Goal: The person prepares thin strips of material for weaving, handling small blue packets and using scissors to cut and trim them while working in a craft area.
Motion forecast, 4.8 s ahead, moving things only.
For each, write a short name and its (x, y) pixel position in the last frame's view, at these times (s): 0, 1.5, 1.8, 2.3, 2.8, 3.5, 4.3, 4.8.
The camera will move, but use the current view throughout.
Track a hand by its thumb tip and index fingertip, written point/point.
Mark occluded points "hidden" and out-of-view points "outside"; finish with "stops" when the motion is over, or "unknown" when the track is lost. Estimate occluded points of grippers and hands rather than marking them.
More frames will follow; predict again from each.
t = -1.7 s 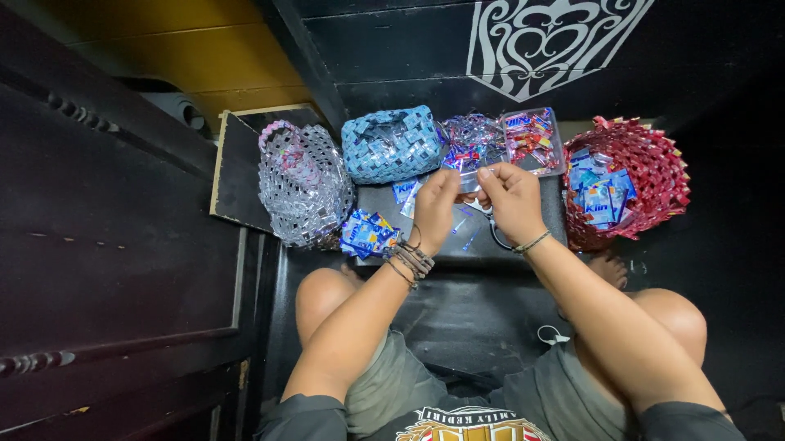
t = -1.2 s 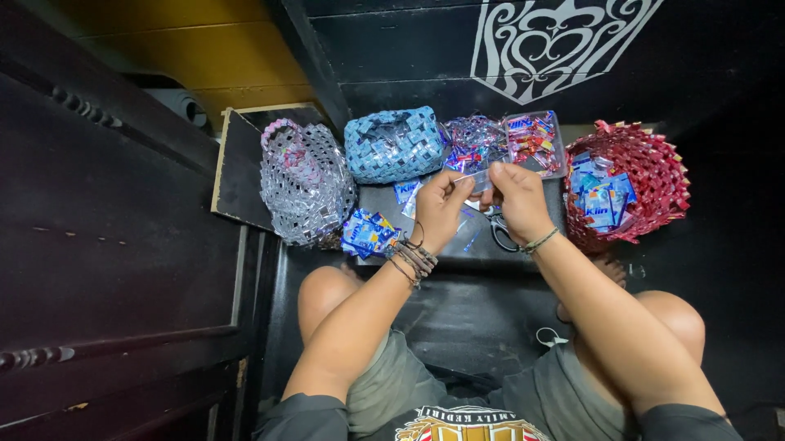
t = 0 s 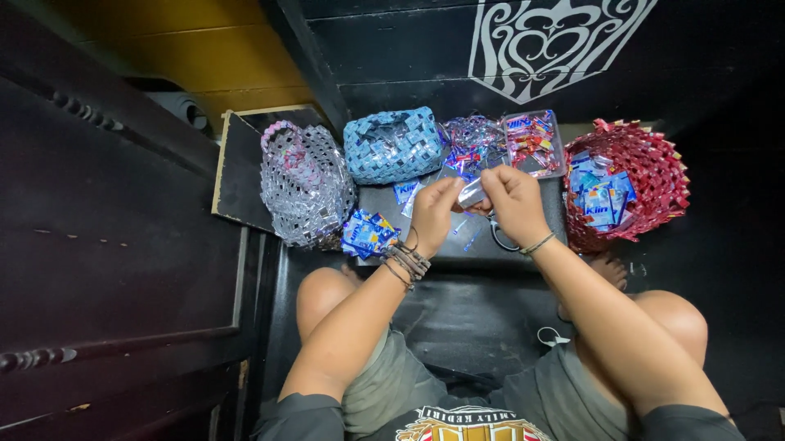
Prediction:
silver foil sachet piece: (471, 192) (487, 189) (477, 191) (476, 179) (463, 184) (469, 187) (475, 188) (477, 182)
left hand: (459, 182)/(470, 195) (472, 195)/(474, 198) (460, 194)/(460, 196) (468, 194)/(469, 180) (449, 186)/(456, 174) (453, 182)/(464, 170) (454, 178)/(462, 169) (458, 176)/(461, 166)
right hand: (487, 171)/(483, 191) (498, 160)/(491, 185) (498, 179)/(480, 162) (494, 178)/(494, 158) (482, 189)/(471, 170) (484, 193)/(486, 198) (472, 202)/(487, 169) (493, 179)/(503, 159)

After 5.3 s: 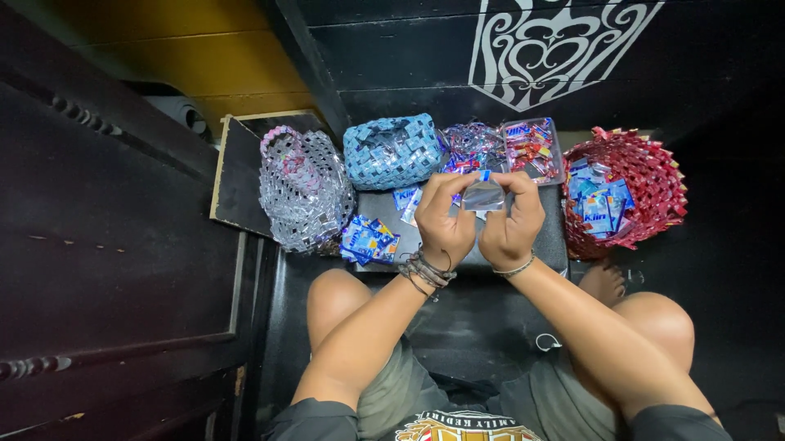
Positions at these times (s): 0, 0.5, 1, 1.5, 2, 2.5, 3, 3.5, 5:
silver foil sachet piece: (483, 196) (489, 193) (490, 190) (486, 210) (484, 217) (478, 229) (482, 213) (475, 211) (469, 185)
left hand: (463, 189)/(480, 175) (472, 184)/(480, 179) (467, 182)/(481, 174) (478, 209)/(478, 205) (486, 226)/(475, 216) (483, 246)/(458, 224) (470, 217)/(461, 218) (466, 216)/(458, 218) (464, 190)/(461, 189)
right hand: (501, 186)/(492, 176) (512, 183)/(499, 167) (512, 180)/(498, 173) (498, 203)/(497, 204) (489, 222)/(497, 213) (499, 246)/(510, 232) (491, 215)/(482, 201) (495, 204)/(492, 210) (478, 185)/(478, 179)

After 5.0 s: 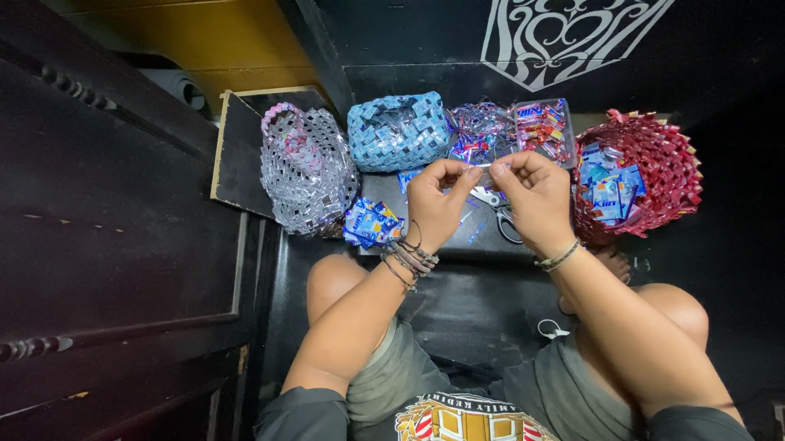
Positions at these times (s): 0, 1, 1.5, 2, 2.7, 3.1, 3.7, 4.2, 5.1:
left hand: (477, 171)/(474, 171) (474, 169)/(472, 169) (493, 178)/(490, 162) (485, 173)/(475, 174) (480, 172)/(478, 180) (476, 167)/(479, 180) (482, 176)/(479, 189) stops
right hand: (492, 166)/(493, 161) (518, 153)/(504, 160) (491, 175)/(497, 149) (503, 166)/(500, 155) (491, 174)/(496, 165) (491, 174)/(494, 163) (494, 176)/(499, 164) (492, 172)/(495, 163) (491, 169)/(494, 154)

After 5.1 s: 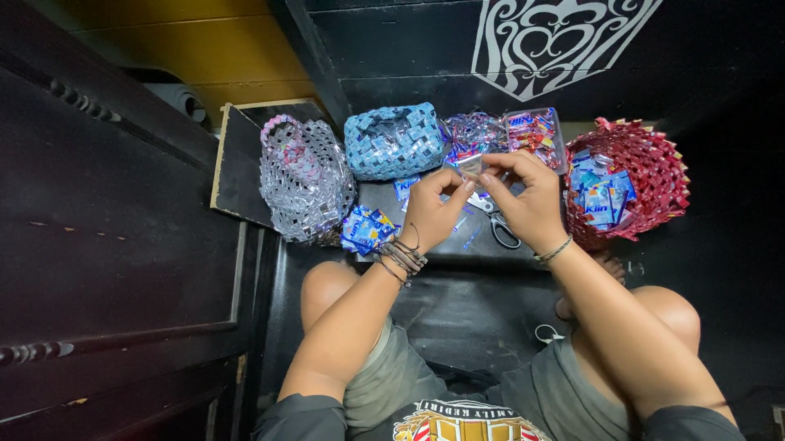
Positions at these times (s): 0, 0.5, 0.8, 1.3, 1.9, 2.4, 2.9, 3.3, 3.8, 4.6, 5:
left hand: (471, 182)/(468, 196) (472, 182)/(470, 197) (464, 174)/(474, 185) (459, 181)/(466, 182) (458, 182)/(462, 190) (480, 187)/(469, 178) (471, 180)/(465, 183) (468, 180)/(465, 185) (463, 176)/(459, 180) (462, 176)/(466, 172) (468, 179)/(469, 172)
right hand: (479, 175)/(482, 160) (485, 174)/(490, 168) (488, 169)/(492, 162) (476, 174)/(476, 171) (471, 186)/(476, 181) (491, 166)/(490, 175) (489, 184)/(486, 182) (479, 185)/(479, 189) (478, 182)/(474, 171) (484, 187)/(484, 179) (473, 182)/(474, 169)

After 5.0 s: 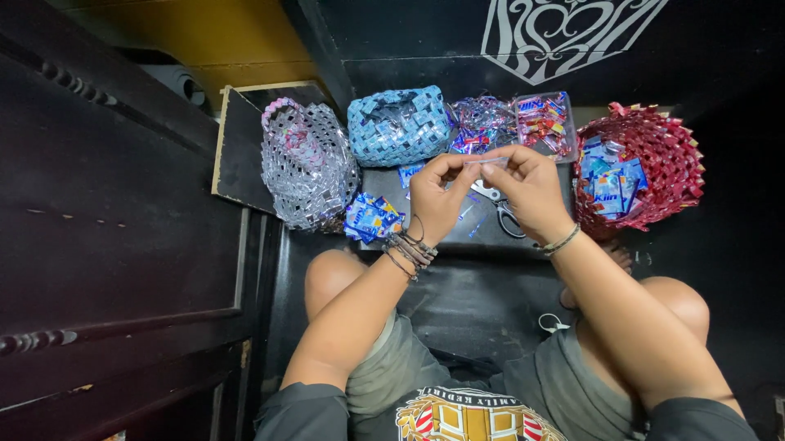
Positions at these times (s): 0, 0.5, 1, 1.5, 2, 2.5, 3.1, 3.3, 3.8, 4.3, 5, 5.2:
right hand: (482, 169)/(484, 155) (483, 167)/(484, 160) (493, 161)/(487, 158) (490, 163)/(496, 143) (489, 170)/(485, 162) (502, 167)/(505, 161) (484, 164)/(487, 152) (485, 158)/(485, 153) (503, 147)/(495, 160) (485, 165)/(487, 168) (502, 150)/(489, 160) (511, 146)/(494, 143)

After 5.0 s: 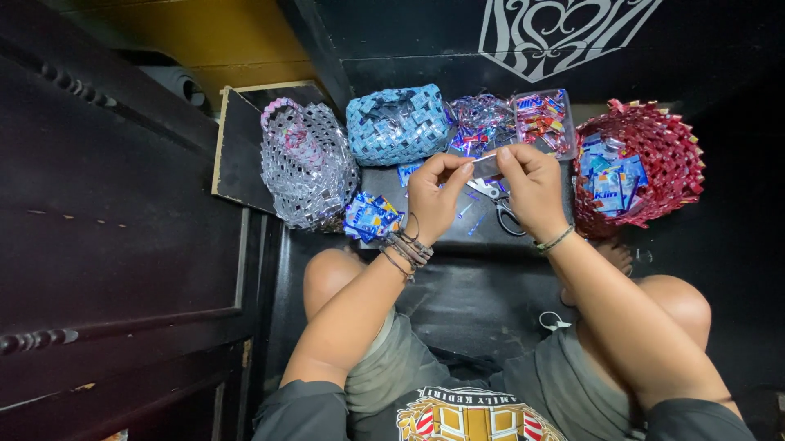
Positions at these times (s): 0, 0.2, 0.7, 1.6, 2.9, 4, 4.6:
left hand: (471, 166)/(473, 163) (466, 160)/(468, 157) (483, 170)/(475, 156) (478, 172)/(481, 161) (479, 172)/(480, 188) (485, 172)/(482, 172) (473, 159)/(475, 168)
right hand: (503, 150)/(490, 160) (512, 146)/(495, 143) (498, 161)/(517, 130) (500, 173)/(495, 158) (508, 176)/(497, 169) (493, 158)/(495, 170) (514, 140)/(493, 159)

